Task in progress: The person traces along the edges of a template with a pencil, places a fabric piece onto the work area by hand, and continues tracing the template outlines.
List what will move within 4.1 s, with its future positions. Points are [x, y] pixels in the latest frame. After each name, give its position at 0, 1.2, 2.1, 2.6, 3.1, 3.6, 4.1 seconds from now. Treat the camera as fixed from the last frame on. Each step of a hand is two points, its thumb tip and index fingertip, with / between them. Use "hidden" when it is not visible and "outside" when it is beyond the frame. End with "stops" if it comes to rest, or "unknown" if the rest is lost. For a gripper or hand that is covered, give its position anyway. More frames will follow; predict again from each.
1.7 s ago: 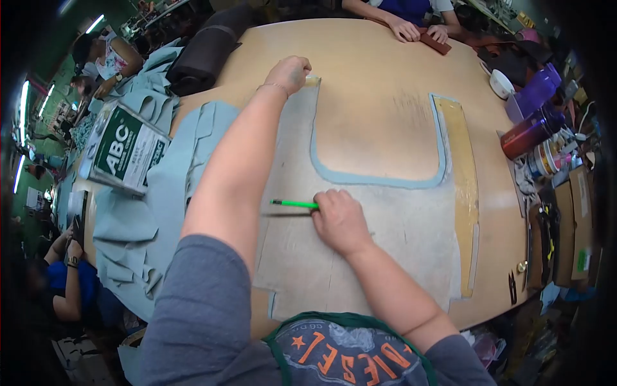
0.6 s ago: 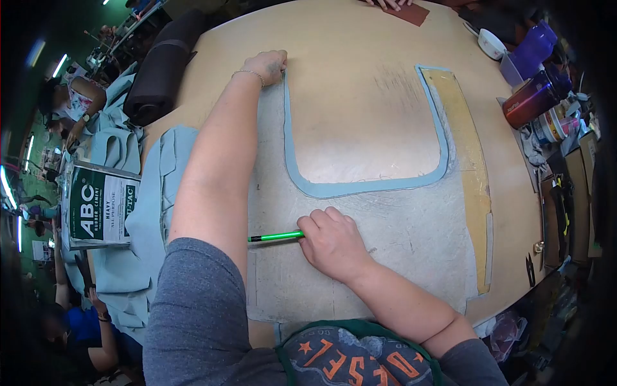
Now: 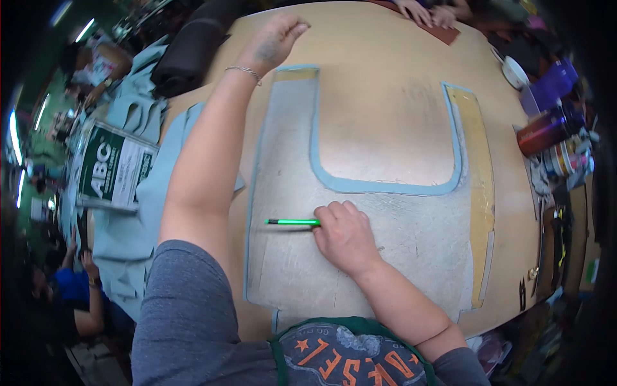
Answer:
green pencil: [300, 222] [228, 275] [264, 81] [230, 258] [232, 254] [270, 78] [421, 241]
left hand: [300, 28]/[302, 28] [329, 273]/[321, 236] unknown
right hand: [321, 227]/[323, 223] [227, 294]/[235, 285] [255, 95]/[262, 93] [231, 284]/[236, 275] [231, 279]/[237, 271] [259, 97]/[267, 92] [403, 232]/[401, 235]

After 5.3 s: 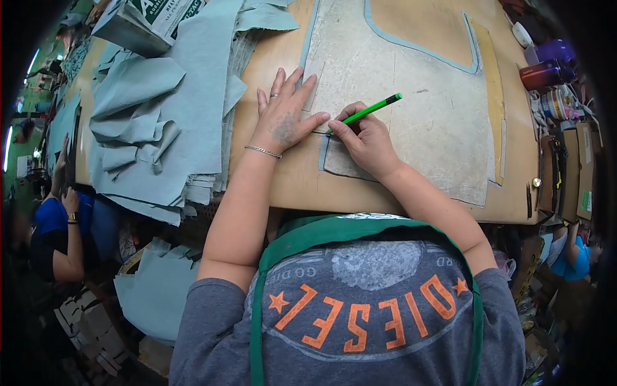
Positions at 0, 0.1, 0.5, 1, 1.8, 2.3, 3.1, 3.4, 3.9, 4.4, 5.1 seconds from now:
green pencil: [364, 113] [360, 114] [384, 102] [437, 59] outside outside outside outside outside [524, 95] [531, 197]
right hand: [331, 125]/[340, 122] [328, 126]/[338, 123] [358, 110]/[363, 112] [423, 59]/[421, 67] outside outside outside outside outside [512, 103]/[510, 97] [527, 194]/[521, 195]

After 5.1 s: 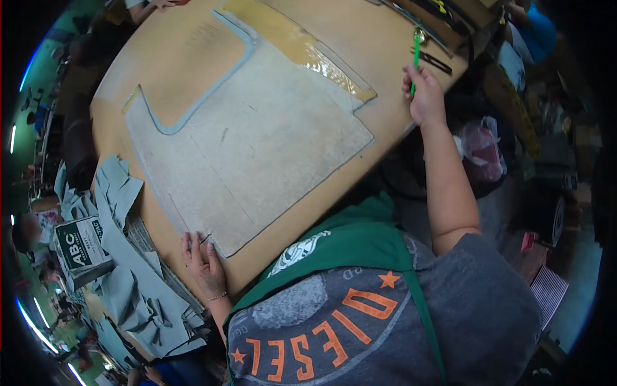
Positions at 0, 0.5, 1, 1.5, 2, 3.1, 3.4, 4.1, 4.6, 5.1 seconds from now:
green pencil: [415, 64] [273, 51] [147, 74] [137, 86] [160, 126] outside [276, 7] [271, 12] [277, 9] [176, 62]
left hand: [209, 246]/[198, 235] [186, 216]/[181, 206] [144, 125]/[139, 117] unknown
right hand: [407, 67]/[405, 74] [260, 62]/[262, 70] [138, 85]/[143, 85] [132, 98]/[135, 93] [157, 141]/[159, 134] outside [286, 16]/[289, 16] [285, 22]/[284, 21] [282, 23]/[286, 15] [168, 71]/[172, 79]

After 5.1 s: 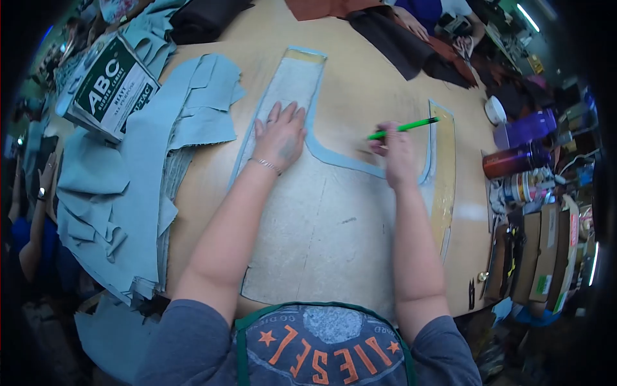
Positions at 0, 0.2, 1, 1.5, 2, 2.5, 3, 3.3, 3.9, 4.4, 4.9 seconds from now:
green pencil: [402, 128] [353, 91] [319, 147] [432, 179] [457, 145] [456, 151] [456, 151] [456, 151] [397, 107] [338, 70] [387, 169]
left hand: [299, 131]/[301, 112] [301, 101]/[305, 87] [304, 92]/[309, 81] stops
right hand: [391, 124]/[379, 126] [334, 89]/[333, 89] [307, 143]/[308, 137] [412, 179]/[412, 178] [444, 141]/[441, 140] [447, 144]/[442, 143] [447, 143]/[442, 142] [447, 143]/[442, 142] [377, 104]/[375, 105] [323, 75]/[326, 73] [367, 168]/[371, 164]

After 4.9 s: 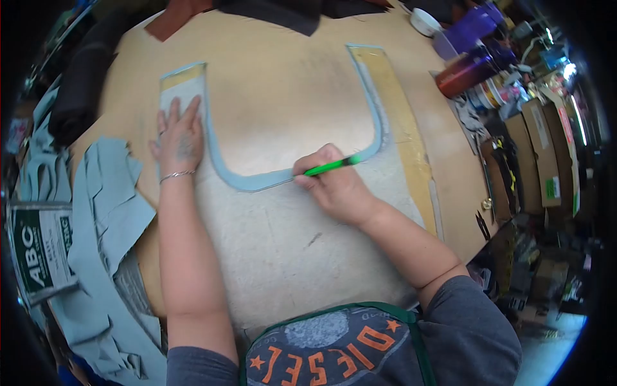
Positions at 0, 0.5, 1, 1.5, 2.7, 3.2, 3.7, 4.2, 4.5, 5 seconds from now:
green pencil: [327, 168] [398, 108] [235, 41] [224, 59] [399, 141] [392, 138] [398, 96] [359, 32] [388, 36] [369, 128]
right hand: [302, 180]/[304, 173] [378, 122]/[376, 120] [214, 55]/[216, 55] [206, 74]/[208, 72] [377, 155]/[373, 155] [375, 154]/[372, 152] [387, 114]/[387, 114] [352, 44]/[353, 46] [369, 39]/[367, 40] [347, 149]/[350, 144]

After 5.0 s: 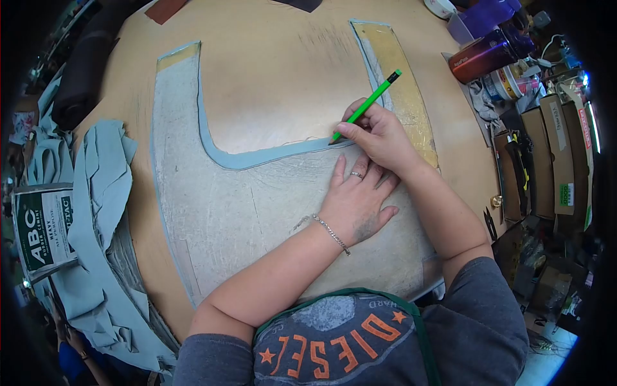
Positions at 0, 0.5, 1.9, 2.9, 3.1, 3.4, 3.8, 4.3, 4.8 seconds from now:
green pencil: [365, 106] [398, 63] [388, 8] [419, 23] [427, 38] [431, 45] [464, 131] [465, 124] [473, 180]
left hand: [393, 209]/[396, 171] [392, 209]/[397, 172] [379, 57]/[369, 36] [405, 91]/[389, 51] [405, 92]/[388, 52] [405, 92]/[389, 50] [401, 87]/[389, 53] [437, 197]/[437, 151] [437, 200]/[436, 149]
right hand: [340, 127]/[345, 123] [385, 82]/[387, 78] [377, 11]/[382, 10] [403, 22]/[407, 24] [410, 38]/[414, 41] [414, 44]/[418, 45] [446, 126]/[449, 127] [450, 120]/[450, 123] [459, 181]/[461, 178]

